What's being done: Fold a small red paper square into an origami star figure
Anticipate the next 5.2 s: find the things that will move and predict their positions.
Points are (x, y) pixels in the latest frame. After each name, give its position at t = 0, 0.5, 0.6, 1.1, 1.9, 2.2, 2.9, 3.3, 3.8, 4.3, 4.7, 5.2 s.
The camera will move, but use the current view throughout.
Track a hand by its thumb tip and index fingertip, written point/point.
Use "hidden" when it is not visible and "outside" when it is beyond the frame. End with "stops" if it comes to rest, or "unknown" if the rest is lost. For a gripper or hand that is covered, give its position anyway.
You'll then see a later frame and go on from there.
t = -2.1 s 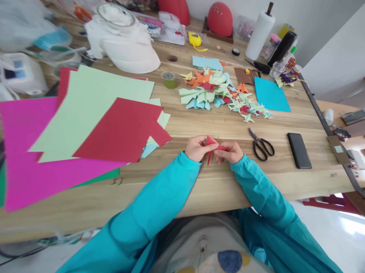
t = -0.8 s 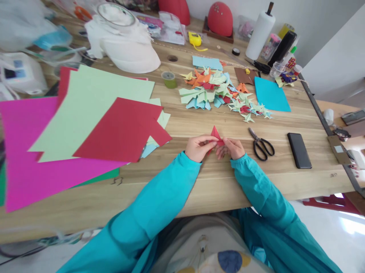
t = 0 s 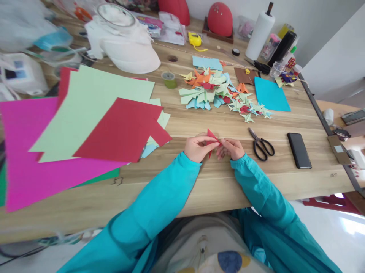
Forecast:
right hand: (220, 139)/(218, 147) (219, 143)/(219, 145) (218, 144)/(220, 145) (218, 144)/(219, 146) (219, 143)/(220, 146) (220, 142)/(220, 144) (224, 137)/(221, 146) (217, 143)/(219, 146) (217, 143)/(218, 148) (216, 147)/(218, 148) stops

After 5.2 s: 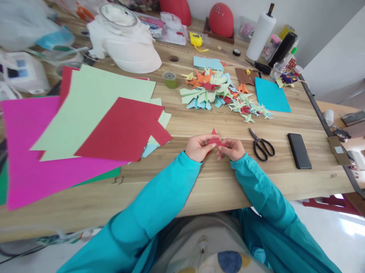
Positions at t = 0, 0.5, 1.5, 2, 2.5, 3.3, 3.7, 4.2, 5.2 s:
red folded origami paper: (216, 140) (215, 140) (216, 141) (215, 140) (220, 136) (222, 137) stops
right hand: (216, 147)/(219, 148) (216, 147)/(219, 148) (221, 140)/(218, 147) (221, 139)/(218, 146) (221, 139)/(223, 144) (219, 142)/(219, 144) (222, 139)/(222, 145) stops

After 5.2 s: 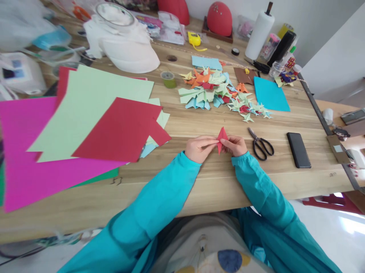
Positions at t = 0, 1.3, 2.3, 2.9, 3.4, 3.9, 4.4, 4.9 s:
left hand: (217, 144)/(221, 142) (217, 140)/(212, 140) (219, 143)/(218, 144) (220, 142)/(217, 143) (222, 146)/(217, 141) (220, 146)/(216, 140) stops

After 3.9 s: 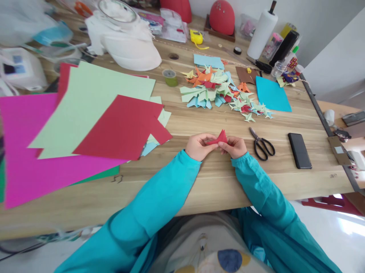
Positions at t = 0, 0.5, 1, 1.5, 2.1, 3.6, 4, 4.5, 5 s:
left hand: (221, 146)/(217, 139) (223, 144)/(220, 138) (223, 146)/(220, 138) (223, 147)/(219, 133) (221, 144)/(219, 140) (218, 139)/(221, 146) (218, 138)/(216, 143) (224, 145)/(222, 148) (222, 142)/(219, 143)
right hand: (218, 143)/(220, 147) (219, 140)/(221, 146) (220, 140)/(221, 146) (222, 138)/(223, 145) (222, 138)/(221, 144) (223, 141)/(222, 146) (221, 141)/(220, 143) (220, 142)/(221, 147) (227, 136)/(222, 143)

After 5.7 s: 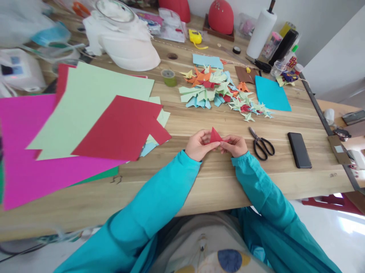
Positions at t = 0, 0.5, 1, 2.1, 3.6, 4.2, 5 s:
left hand: (221, 143)/(215, 134) (220, 142)/(216, 139) (219, 144)/(216, 142) (222, 147)/(217, 142) (220, 144)/(215, 138) (218, 140)/(211, 128) (216, 138)/(212, 135)
right hand: (219, 143)/(220, 142) (217, 143)/(219, 146) (218, 145)/(218, 148) (221, 138)/(221, 150) (218, 145)/(222, 149) (218, 141)/(220, 140) (219, 142)/(221, 138)

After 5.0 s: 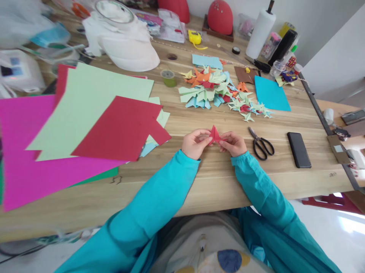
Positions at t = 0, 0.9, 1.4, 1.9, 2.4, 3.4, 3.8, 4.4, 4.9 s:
red folded origami paper: (215, 136) (215, 140) (217, 139) (217, 139) (217, 141) (215, 149) (212, 135) (213, 137) (218, 134)
left hand: (216, 138)/(211, 135) (220, 149)/(218, 136) (219, 144)/(216, 134) (217, 139)/(214, 132) (217, 139)/(215, 134) (218, 142)/(215, 133) (217, 141)/(213, 132) (218, 141)/(214, 139) (219, 137)/(217, 138)
right hand: (218, 142)/(220, 138) (220, 139)/(220, 139) (219, 141)/(222, 139) (217, 143)/(220, 141) (216, 148)/(220, 148) (219, 143)/(221, 146) (218, 143)/(218, 145) (215, 145)/(215, 147) (216, 140)/(216, 145)

